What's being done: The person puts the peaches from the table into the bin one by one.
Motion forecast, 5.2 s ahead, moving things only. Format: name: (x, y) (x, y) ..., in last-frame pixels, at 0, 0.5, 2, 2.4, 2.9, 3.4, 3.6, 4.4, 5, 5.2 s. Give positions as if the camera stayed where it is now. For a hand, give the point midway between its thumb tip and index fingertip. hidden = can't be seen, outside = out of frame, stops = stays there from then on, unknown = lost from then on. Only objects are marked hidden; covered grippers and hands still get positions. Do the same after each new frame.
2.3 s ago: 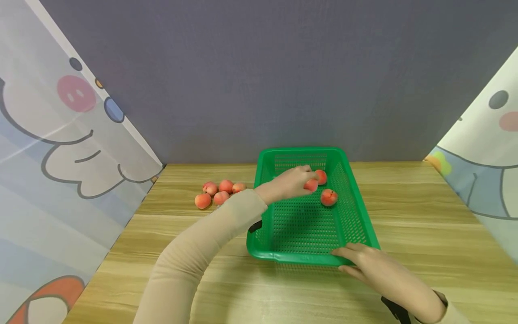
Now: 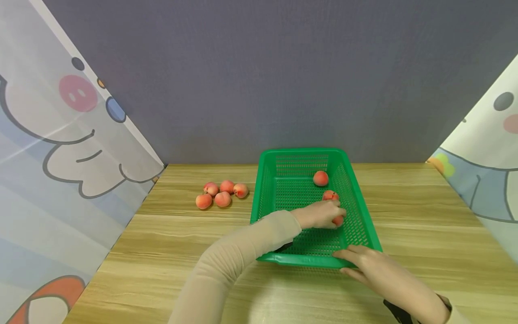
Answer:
left hand: (344, 227) (344, 226) (346, 221) (344, 215) (331, 205) (315, 196) (306, 193) (274, 179) (243, 180) (234, 182)

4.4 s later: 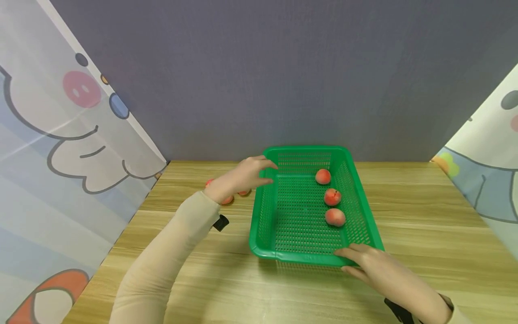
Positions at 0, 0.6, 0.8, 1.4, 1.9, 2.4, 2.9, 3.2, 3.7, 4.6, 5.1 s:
red-orange peach: (206, 198) (206, 198) (206, 198) (206, 198) (206, 198) (206, 198) (207, 197) (208, 198) (208, 198) (211, 185) (224, 176)
left hand: (276, 177) (245, 177) (236, 179) (213, 187) (206, 191) (205, 193) (207, 196) (207, 198) (207, 198) (209, 188) (225, 179)

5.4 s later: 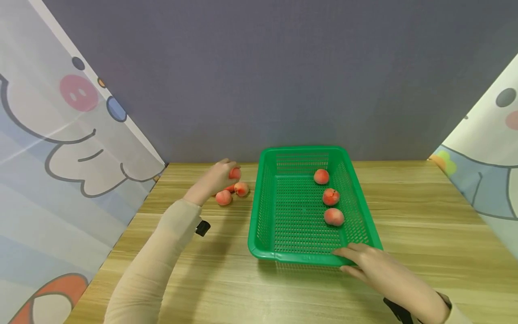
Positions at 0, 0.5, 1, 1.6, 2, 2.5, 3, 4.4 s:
red-orange peach: (234, 173) (253, 168) (274, 167) (302, 175) (319, 184) (335, 202) (339, 215) (343, 236)
left hand: (236, 174) (256, 168) (279, 168) (309, 178) (326, 188) (341, 207) (347, 223) (350, 247)

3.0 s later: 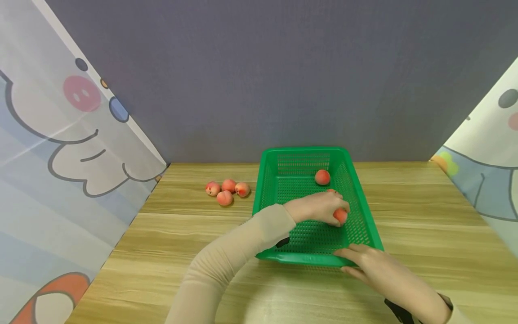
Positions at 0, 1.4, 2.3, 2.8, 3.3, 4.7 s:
red-orange peach: (340, 216) (344, 237) (342, 240) (342, 241) (337, 238) (337, 238)
left hand: (348, 224) (351, 248) (350, 254) (349, 253) (351, 244) (312, 204)

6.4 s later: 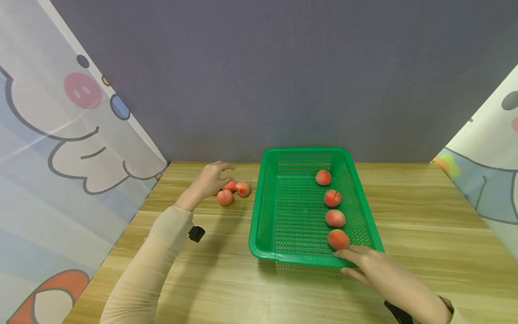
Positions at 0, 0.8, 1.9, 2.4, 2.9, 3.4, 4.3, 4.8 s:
pink-yellow peach: (213, 187) (213, 187) (213, 185) (213, 185) (213, 185) (212, 179) (229, 158) (248, 147)
left hand: (232, 175) (217, 176) (214, 184) (211, 185) (212, 185) (212, 178) (230, 157) (249, 146)

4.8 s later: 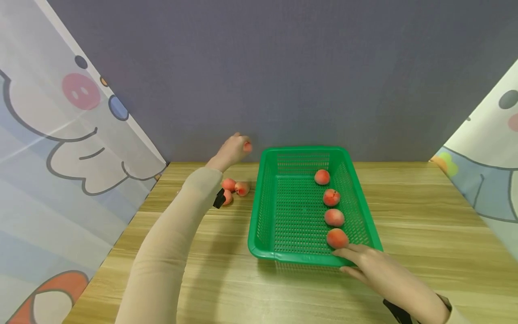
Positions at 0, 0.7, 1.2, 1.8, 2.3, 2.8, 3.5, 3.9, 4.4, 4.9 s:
pink-yellow peach: (246, 147) (281, 151) (295, 159) (299, 163) (301, 169) (302, 173) (301, 176) (301, 178) (301, 178) hidden
left hand: (248, 145) (283, 149) (298, 157) (304, 162) (306, 168) (307, 172) (306, 177) (305, 179) (305, 178) (310, 169)

